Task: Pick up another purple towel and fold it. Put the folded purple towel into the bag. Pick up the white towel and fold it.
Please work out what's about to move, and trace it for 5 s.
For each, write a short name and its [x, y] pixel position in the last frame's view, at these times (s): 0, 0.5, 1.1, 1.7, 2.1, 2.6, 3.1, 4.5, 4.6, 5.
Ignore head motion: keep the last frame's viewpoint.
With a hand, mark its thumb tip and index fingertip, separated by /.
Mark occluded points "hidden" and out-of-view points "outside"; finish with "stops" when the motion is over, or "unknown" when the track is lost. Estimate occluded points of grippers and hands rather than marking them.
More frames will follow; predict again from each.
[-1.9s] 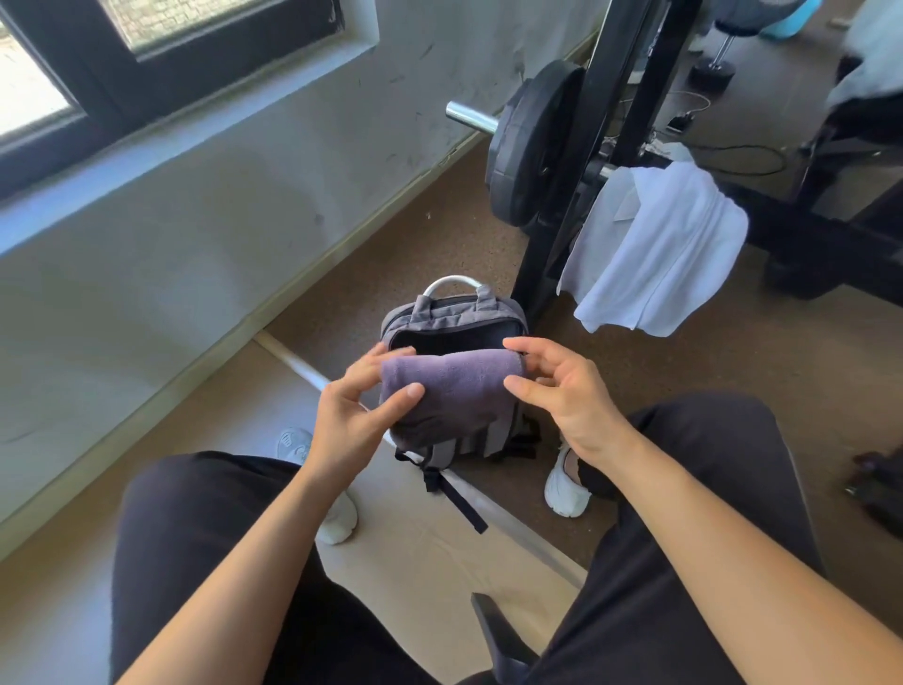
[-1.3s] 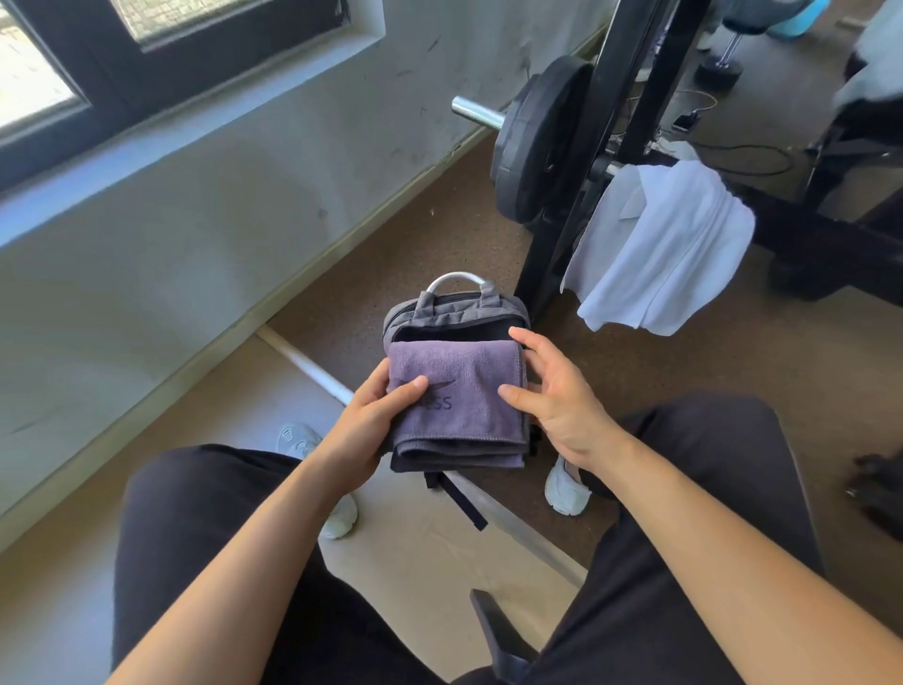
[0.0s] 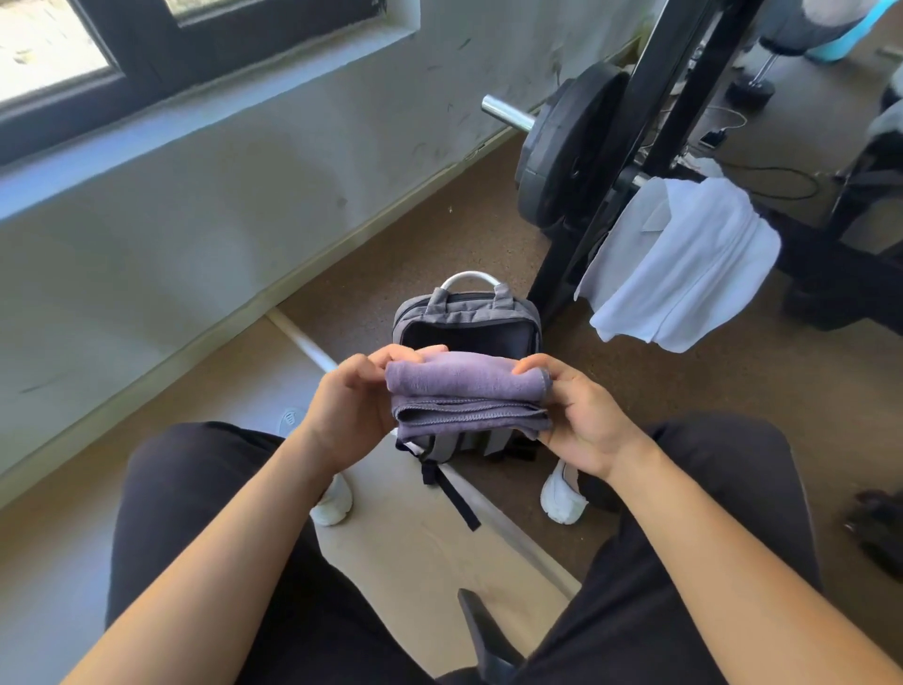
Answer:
purple towel: [468, 393] [470, 400] [491, 407] [491, 303] [485, 374] hidden hidden [530, 366] [530, 366] hidden
white towel: [701, 264] [701, 264] [701, 264] [701, 264] [701, 264] [701, 264] [701, 264] [701, 264] [695, 255] [680, 250]
gray backpack: [466, 346] [466, 346] [466, 346] [466, 356] [469, 362] [469, 366] [474, 373] [482, 369] stops
left hand: [393, 374]/[416, 376] [449, 391]/[452, 381] [485, 413]/[472, 372] [458, 382]/[454, 329] [466, 408]/[454, 332] [457, 405]/[455, 326] [455, 415]/[458, 332] [554, 321]/[560, 320] [596, 301]/[603, 298] [679, 238]/[669, 242]
right hand: [529, 387]/[515, 382] [496, 403]/[506, 365] [491, 417]/[489, 400] [496, 317]/[495, 299] [507, 381]/[505, 369] [490, 442]/[476, 429] [480, 445]/[452, 421] [686, 261]/[710, 257] [707, 258]/[730, 246] [709, 246]/[712, 238]

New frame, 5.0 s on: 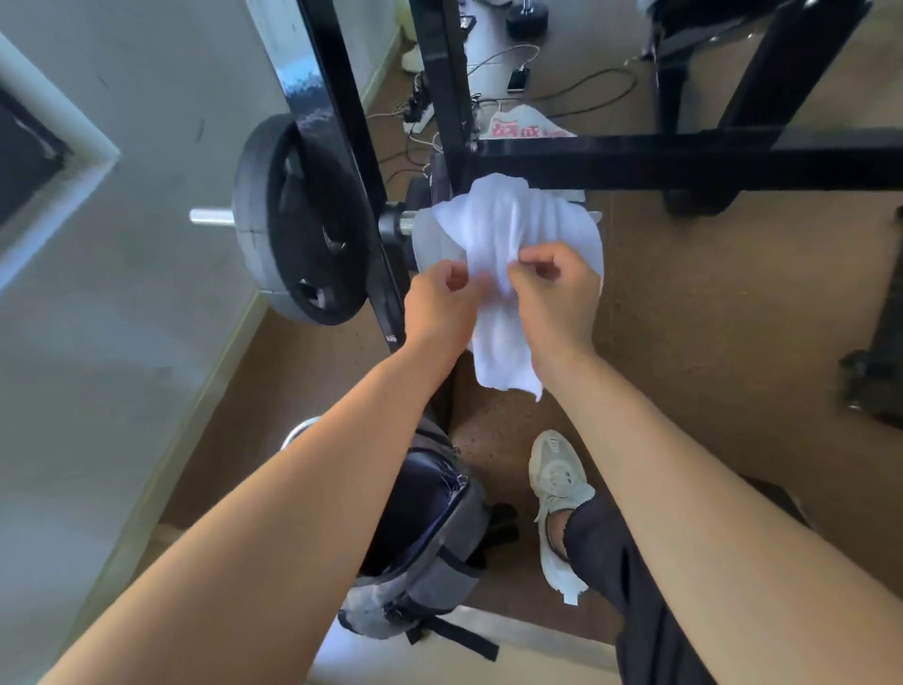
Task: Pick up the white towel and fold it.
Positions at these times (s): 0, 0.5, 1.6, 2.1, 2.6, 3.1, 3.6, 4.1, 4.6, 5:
white towel: [505, 268] [439, 286] outside outside outside outside [445, 678] outside [372, 681] [354, 663]
left hand: [484, 273]/[478, 281] [366, 261]/[388, 271] outside outside outside outside outside outside outside outside
right hand: [520, 268]/[517, 258] [510, 272]/[529, 219] outside outside outside [347, 659]/[422, 668] outside/[415, 679] outside [482, 649]/[496, 665] [446, 550]/[481, 586]

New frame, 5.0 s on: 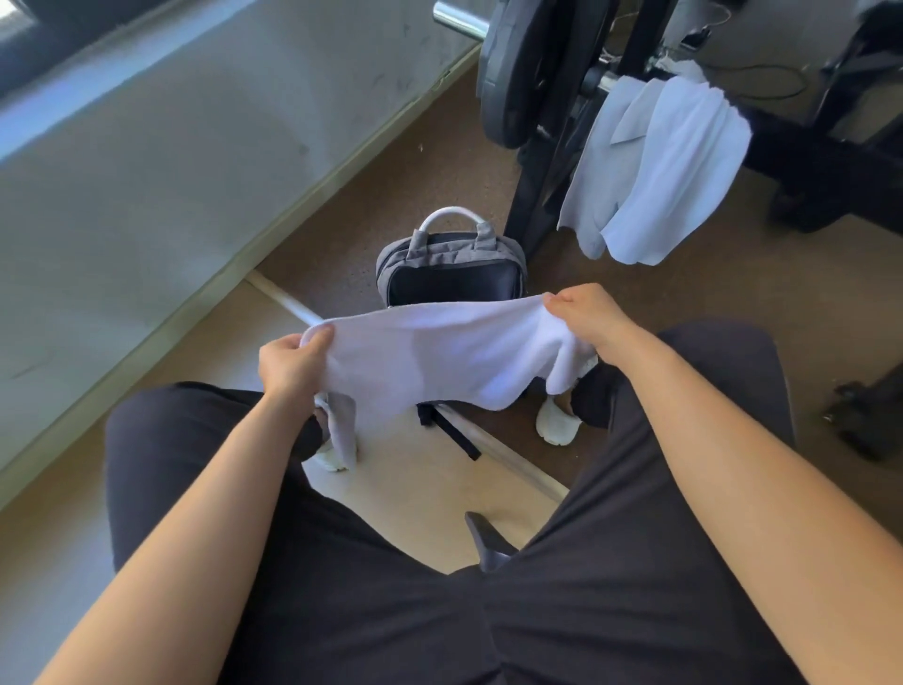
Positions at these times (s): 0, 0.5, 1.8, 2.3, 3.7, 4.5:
white towel: [444, 353] [444, 399] [439, 413] [453, 390] [500, 332] [435, 336]
left hand: [326, 325]/[322, 353] [442, 341]/[453, 350] [431, 357]/[429, 314] [436, 364]/[439, 346] [418, 384]/[402, 394] [343, 308]/[330, 303]
right hand: [548, 297]/[563, 324] [460, 332]/[443, 315] [424, 358]/[423, 334] [449, 341]/[450, 335] [548, 246]/[551, 247] [556, 288]/[562, 289]

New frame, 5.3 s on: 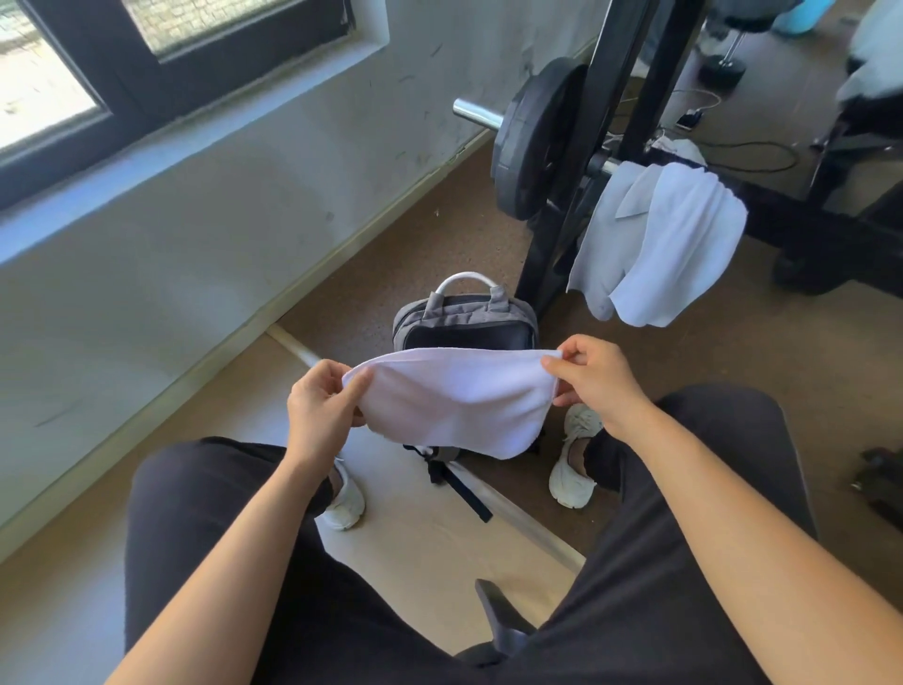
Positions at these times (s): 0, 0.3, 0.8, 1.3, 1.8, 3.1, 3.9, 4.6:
white towel: [454, 398] [458, 427] [442, 385] [454, 398] [467, 456] [493, 402] [477, 408] [478, 403]
left hand: [364, 369]/[354, 388] [360, 378]/[350, 396] [325, 349]/[317, 366] [365, 367]/[356, 389] [460, 407]/[453, 417] [430, 452]/[425, 448] [378, 386]/[356, 403] [393, 375]/[398, 395]
right hand: [548, 359]/[554, 365] [559, 346]/[564, 356] [539, 351]/[548, 349] [544, 363]/[553, 365] [464, 413]/[468, 408] [532, 338]/[535, 337] [574, 325]/[583, 342] [560, 340]/[561, 341]

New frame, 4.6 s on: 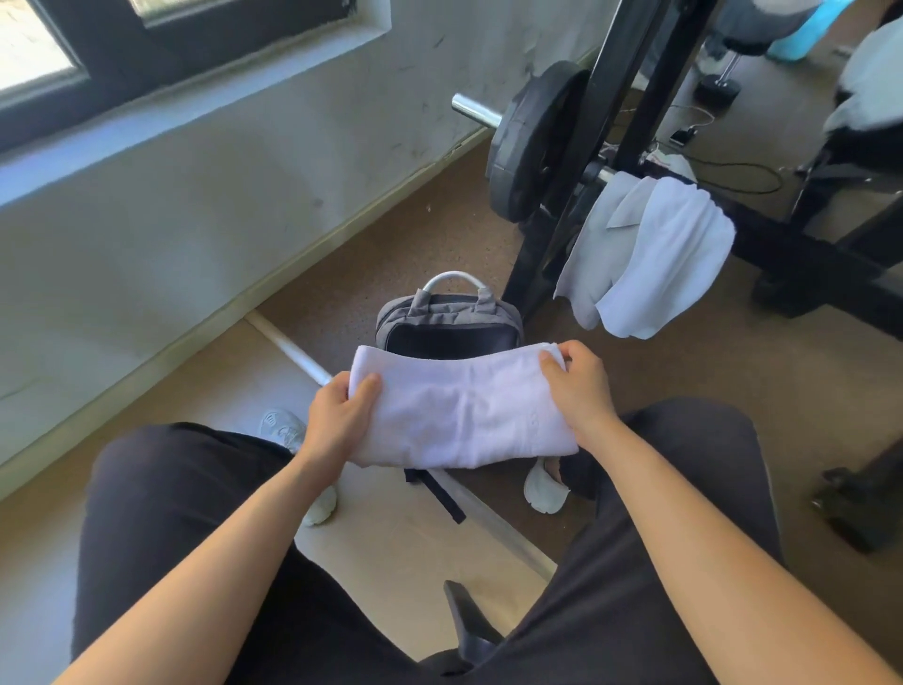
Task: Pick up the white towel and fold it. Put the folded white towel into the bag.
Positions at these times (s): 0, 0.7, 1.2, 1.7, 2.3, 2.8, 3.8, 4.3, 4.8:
white towel: [459, 407] [451, 415] [445, 366] [442, 394] [444, 382] [437, 416] [467, 300] [445, 356] [447, 380]
left hand: [373, 373]/[377, 394] [437, 399]/[459, 402] [393, 361]/[409, 378] [425, 386]/[424, 362] [397, 396]/[415, 357] [421, 405]/[381, 412] [420, 363]/[427, 334] [421, 393]/[432, 313] [429, 383]/[435, 310]
right hand: [545, 347]/[546, 348] [429, 398]/[454, 372] [475, 379]/[468, 343] [463, 386]/[449, 381] [479, 380]/[461, 352] [464, 385]/[466, 411] [478, 328]/[478, 299] [471, 376]/[458, 354] [469, 401]/[444, 372]

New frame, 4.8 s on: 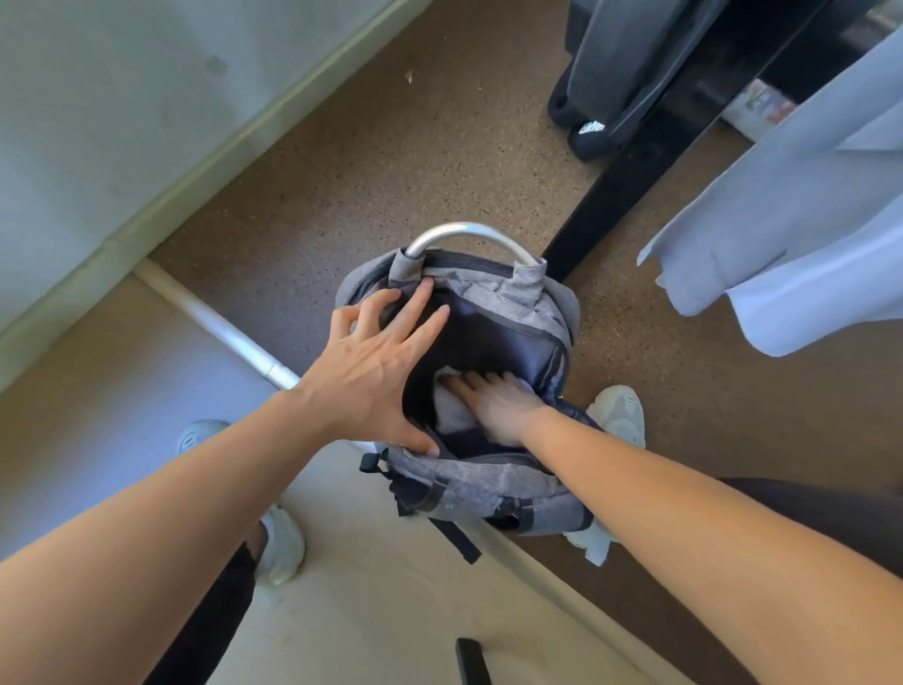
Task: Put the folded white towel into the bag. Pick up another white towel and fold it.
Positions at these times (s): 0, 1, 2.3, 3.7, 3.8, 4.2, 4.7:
white towel: [457, 403] [517, 418] [855, 520] hidden hidden hidden hidden
white towel: [832, 282] [832, 282] outside [693, 406] [710, 408] [785, 447] outside
gray towel: [776, 184] [776, 184] [776, 184] outside [825, 142] [891, 196] outside
gray backpack: [466, 388] [471, 380] [477, 430] stops
left hand: [436, 455]/[441, 304] [443, 402]/[442, 316] outside [734, 278]/[799, 344] [748, 281]/[822, 351] outside outside
right hand: [489, 421]/[449, 374] [555, 395]/[511, 379] outside outside outside outside outside/[855, 602]

